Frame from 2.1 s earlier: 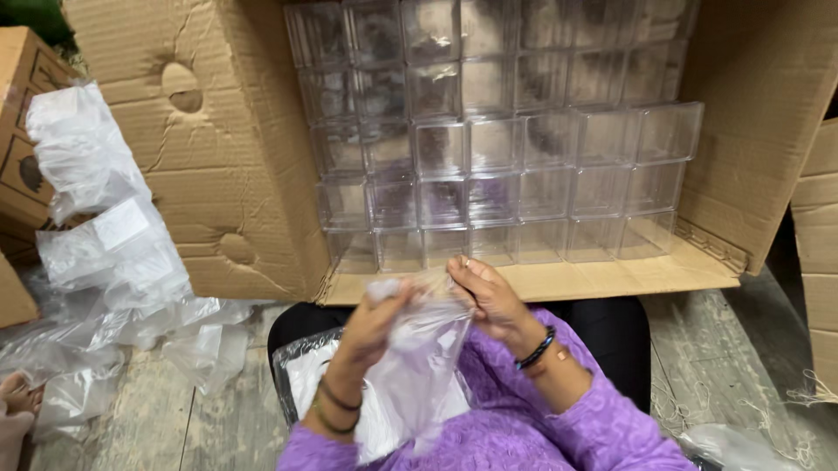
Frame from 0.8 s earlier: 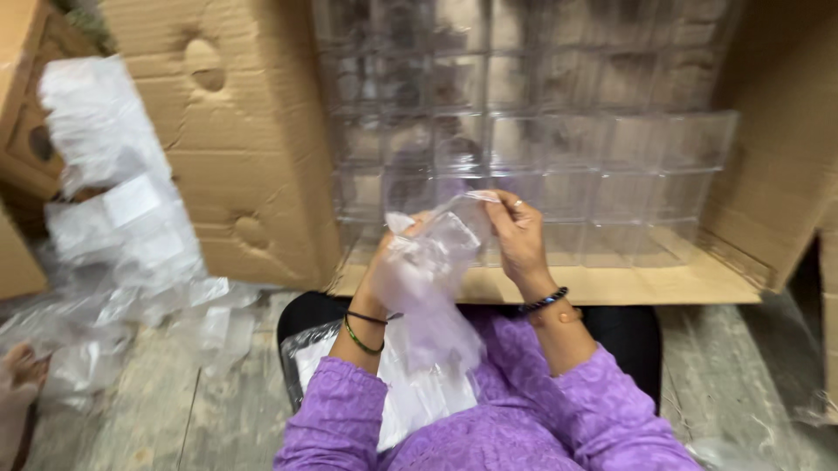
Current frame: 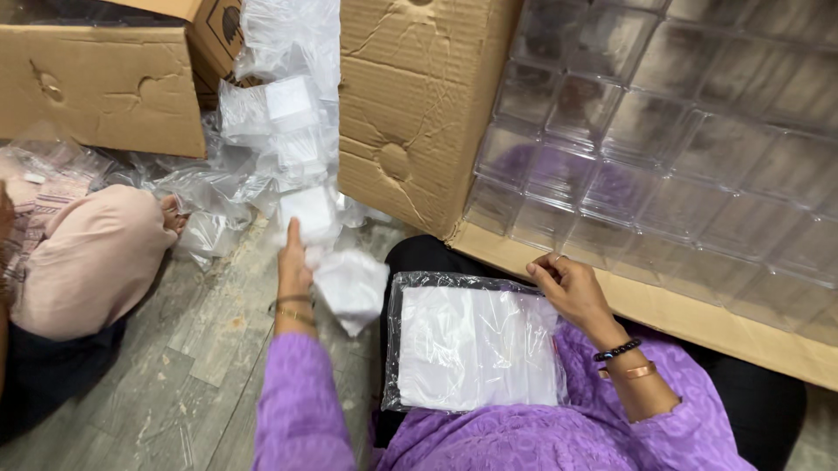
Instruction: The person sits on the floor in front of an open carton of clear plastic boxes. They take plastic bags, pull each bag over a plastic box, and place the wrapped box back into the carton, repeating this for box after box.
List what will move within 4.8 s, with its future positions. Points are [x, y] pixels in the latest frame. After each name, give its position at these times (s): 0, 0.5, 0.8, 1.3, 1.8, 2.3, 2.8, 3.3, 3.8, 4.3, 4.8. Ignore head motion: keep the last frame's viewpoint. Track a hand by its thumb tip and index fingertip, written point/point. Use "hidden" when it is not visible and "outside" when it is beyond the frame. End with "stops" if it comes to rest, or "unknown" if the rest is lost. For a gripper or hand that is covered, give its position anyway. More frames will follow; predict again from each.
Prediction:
bunch of thin plastic bags: [348, 285] [462, 251] [513, 280] [560, 287] [581, 221] [577, 251] [556, 349] [360, 329] [390, 245] [559, 270] [584, 307]
clear plastic box: [308, 213] [352, 239] [352, 239] [352, 239] [352, 239] [352, 239] [352, 239] hidden hidden hidden hidden
clear plastic box: [642, 131] [642, 131] [642, 131] [642, 131] [686, 139] [642, 207] [628, 263] [324, 242] [330, 239] [330, 239] hidden
clear plastic bag: [306, 222] [348, 247] [348, 247] [348, 247] [348, 247] [348, 247] [348, 247] hidden hidden hidden hidden
clear plastic bag: hidden hidden hidden [606, 269] [675, 168] [661, 213] [622, 270] [326, 242] [329, 245] [329, 245] hidden
left hand: [296, 209]/[312, 225] [442, 212]/[447, 188] [520, 246]/[514, 234] [583, 241]/[568, 261] [636, 136]/[639, 134] [622, 169]/[613, 186] [595, 242]/[604, 250] [312, 256]/[330, 276] [383, 200]/[392, 198] [570, 230]/[545, 238] [600, 244]/[615, 252]
right hand: [529, 267]/[533, 268] [483, 265]/[488, 222] [559, 255]/[553, 250] [629, 252]/[618, 259] [721, 160]/[730, 147] [709, 207]/[707, 211] [672, 234]/[670, 233] [528, 267]/[531, 270] [531, 252]/[531, 245] [611, 243]/[607, 243] [679, 247]/[674, 256]

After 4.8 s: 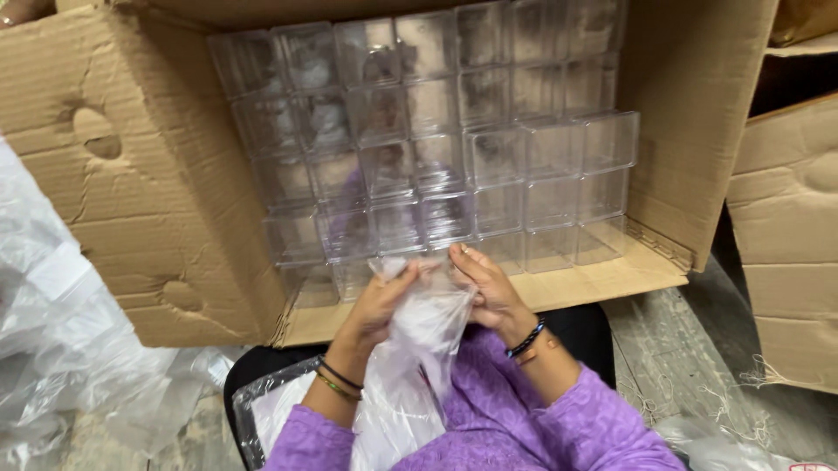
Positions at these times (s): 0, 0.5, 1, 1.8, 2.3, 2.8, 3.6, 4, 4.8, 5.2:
bunch of thin plastic bags: [422, 334] [456, 234] [456, 299] [317, 333] [219, 357] [454, 211] [402, 309] [404, 341] [386, 389] [388, 369]
clear plastic box: [495, 154] [486, 155] [466, 222] hidden hidden hidden hidden hidden hidden hidden
clear plastic box: [551, 148] [551, 148] [551, 148] [551, 148] [551, 148] [540, 147] [401, 268] [404, 280] stops
clear plastic box: [609, 141] [609, 141] [609, 141] [609, 141] [609, 144] [602, 140] [454, 258] [459, 264] stops
clear plastic bag: [435, 294] [469, 163] [432, 206] hidden hidden hidden hidden hidden hidden hidden
clear plastic bag: hidden hidden hidden hidden hidden hidden hidden hidden [411, 355] [382, 293]
left hand: [412, 272]/[427, 272] [460, 137]/[465, 132] [435, 208]/[444, 208] [167, 386]/[168, 380] [226, 308]/[226, 293] [526, 161]/[512, 157] [380, 269]/[384, 256] [395, 307]/[389, 308] [376, 335]/[378, 337] [373, 281]/[383, 283]
right hand: [458, 250]/[459, 259] [514, 134]/[519, 134] [508, 211]/[498, 200] [593, 175]/[617, 161] [603, 156]/[651, 123] [588, 148]/[637, 103] [434, 289]/[437, 248] [432, 328]/[427, 310] [444, 328]/[444, 324] [435, 267]/[439, 277]

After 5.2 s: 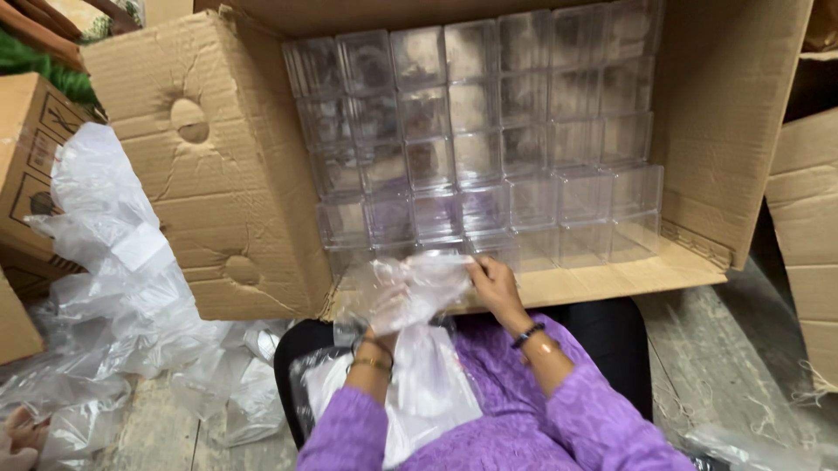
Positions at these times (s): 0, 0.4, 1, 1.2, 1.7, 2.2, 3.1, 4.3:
bunch of thin plastic bags: [419, 360] [404, 389] outside [294, 449] [348, 344] [431, 330] [459, 326] [259, 369]
clear plastic box: [439, 268] [434, 298] [211, 376] [255, 369] [246, 373] [246, 373] [246, 373] hidden
clear plastic box: [492, 255] [492, 255] [492, 255] [492, 255] [492, 255] [492, 255] [491, 270] [246, 351]
clear plastic bag: [416, 285] [426, 315] [218, 379] [251, 376] [245, 387] [245, 387] [245, 387] hidden
clear plastic bag: hidden hidden hidden hidden hidden hidden [489, 280] [246, 362]
left hand: [409, 274]/[418, 277] [414, 283]/[427, 282] [206, 389]/[227, 391] [262, 369]/[256, 398] [329, 308]/[325, 286] [428, 291]/[424, 296] [461, 252]/[465, 264] [238, 331]/[228, 371]
right hand: [468, 263]/[472, 274] [473, 269]/[470, 273] [445, 312]/[448, 315] [445, 308]/[449, 311] [369, 337]/[358, 309] [453, 284]/[457, 294] [517, 246]/[517, 266] [392, 306]/[397, 306]

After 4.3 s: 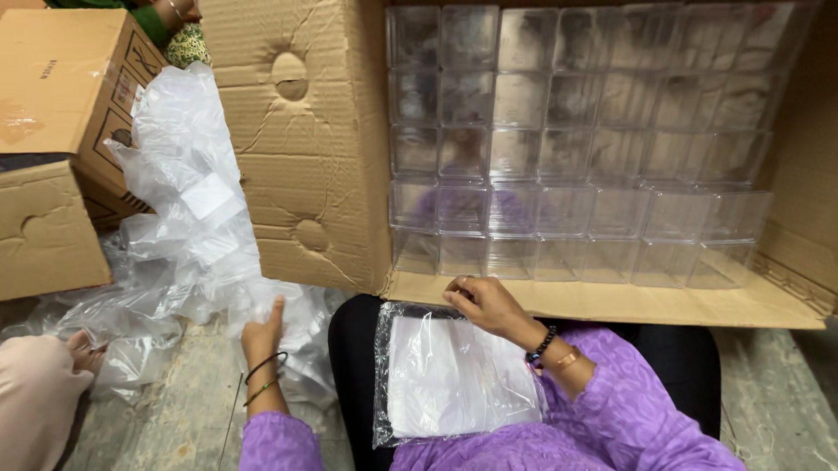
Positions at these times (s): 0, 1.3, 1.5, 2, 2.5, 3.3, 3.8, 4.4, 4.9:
bunch of thin plastic bags: [299, 334] [443, 362] [381, 366] [409, 268] [406, 275] [434, 391] [413, 363] [432, 370] [417, 426]
clear plastic box: [412, 203] [412, 203] [412, 203] [411, 205] [413, 215] [408, 278] [418, 283] [450, 296] [445, 324]
clear plastic bag: hidden [470, 309] [445, 309] [416, 227] [417, 227] [444, 337] [427, 308] [453, 302] [444, 331]
left hand: [284, 293]/[270, 330] [431, 288]/[442, 291] [400, 289]/[408, 278] [397, 198]/[382, 191] [385, 208]/[384, 218] [407, 319]/[401, 310] [393, 287]/[392, 282] [417, 276]/[418, 278] [401, 304]/[418, 319]
right hand: [448, 295]/[450, 295] [490, 260]/[485, 274] [479, 274]/[470, 265] [433, 204]/[432, 189] [440, 193]/[433, 188] [461, 303]/[459, 304] [455, 280]/[454, 280] [481, 271]/[471, 261] [457, 281]/[453, 283]

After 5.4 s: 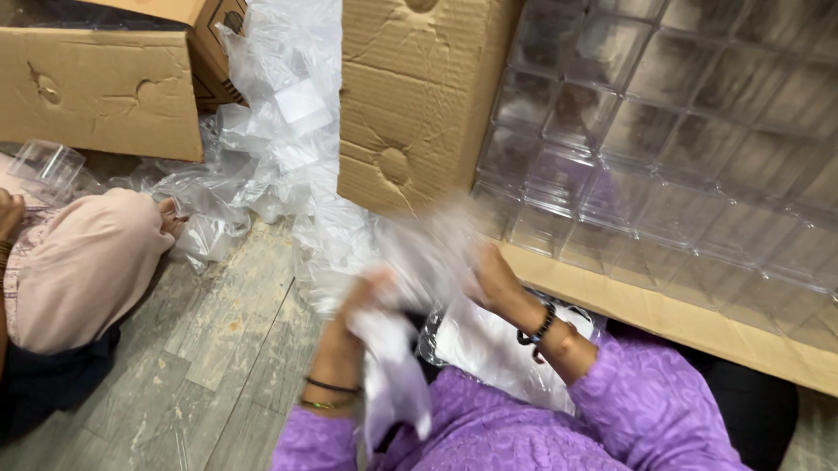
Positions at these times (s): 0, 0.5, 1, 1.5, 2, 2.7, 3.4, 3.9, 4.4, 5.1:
bunch of thin plastic bags: [390, 366] [349, 239] [465, 289] [485, 309] [504, 213] [477, 263] [348, 280] [376, 228] [501, 278] [514, 305]
clear plastic box: [432, 249] [301, 203] [332, 223] hidden hidden hidden hidden hidden hidden hidden
clear plastic box: [553, 181] [553, 181] [553, 181] [553, 181] [538, 181] [514, 240] [316, 169] [343, 237] stops
clear plastic bag: [429, 251] [297, 210] [331, 230] hidden hidden hidden hidden hidden hidden hidden
clear plastic bag: hidden hidden hidden [519, 284] [529, 188] [509, 243] [314, 175] [341, 243] stops
left hand: [382, 286]/[400, 273] [346, 158]/[334, 165] [481, 244]/[478, 230] [509, 255]/[506, 276] [522, 143]/[519, 138] [500, 209]/[488, 227] [304, 193]/[313, 187] [362, 155]/[370, 169] [508, 248]/[508, 244] [527, 255]/[529, 265]
right hand: [451, 259]/[452, 252] [508, 260]/[507, 252] [516, 246]/[509, 241] [543, 258]/[540, 263] [569, 179]/[575, 160] [552, 229]/[556, 245] [505, 263]/[510, 260] [517, 267]/[518, 264] [552, 258]/[548, 255] [575, 259]/[571, 270]

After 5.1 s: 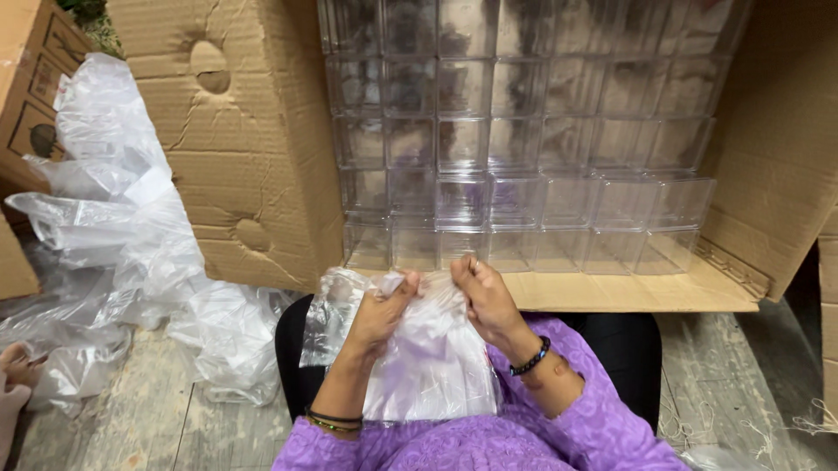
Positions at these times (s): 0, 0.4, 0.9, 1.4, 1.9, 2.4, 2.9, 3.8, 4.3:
bunch of thin plastic bags: [416, 327] [393, 349] [423, 255] [427, 328] [392, 414] [208, 289] [350, 295] [413, 309] [423, 364]
clear plastic box: [462, 199] [462, 199] [458, 209] [454, 263] [436, 323] [143, 217] [113, 226] stops
clear plastic bag: [435, 298] [438, 307] [454, 210] [450, 269] [433, 326] [125, 220] [102, 224] stops
left hand: [412, 277]/[418, 286] [383, 276]/[399, 283] [433, 187]/[435, 192] [439, 252]/[443, 252] [406, 348]/[413, 338] [185, 200]/[178, 229] [325, 254]/[330, 237] [431, 271]/[421, 287] [415, 292]/[428, 300]
right hand: [457, 265]/[456, 277] [478, 258]/[474, 267] [485, 191]/[489, 192] [490, 246]/[492, 257] [409, 274]/[411, 271] [439, 286]/[442, 287] [369, 283]/[364, 257] [435, 290]/[437, 290] [479, 276]/[478, 281]

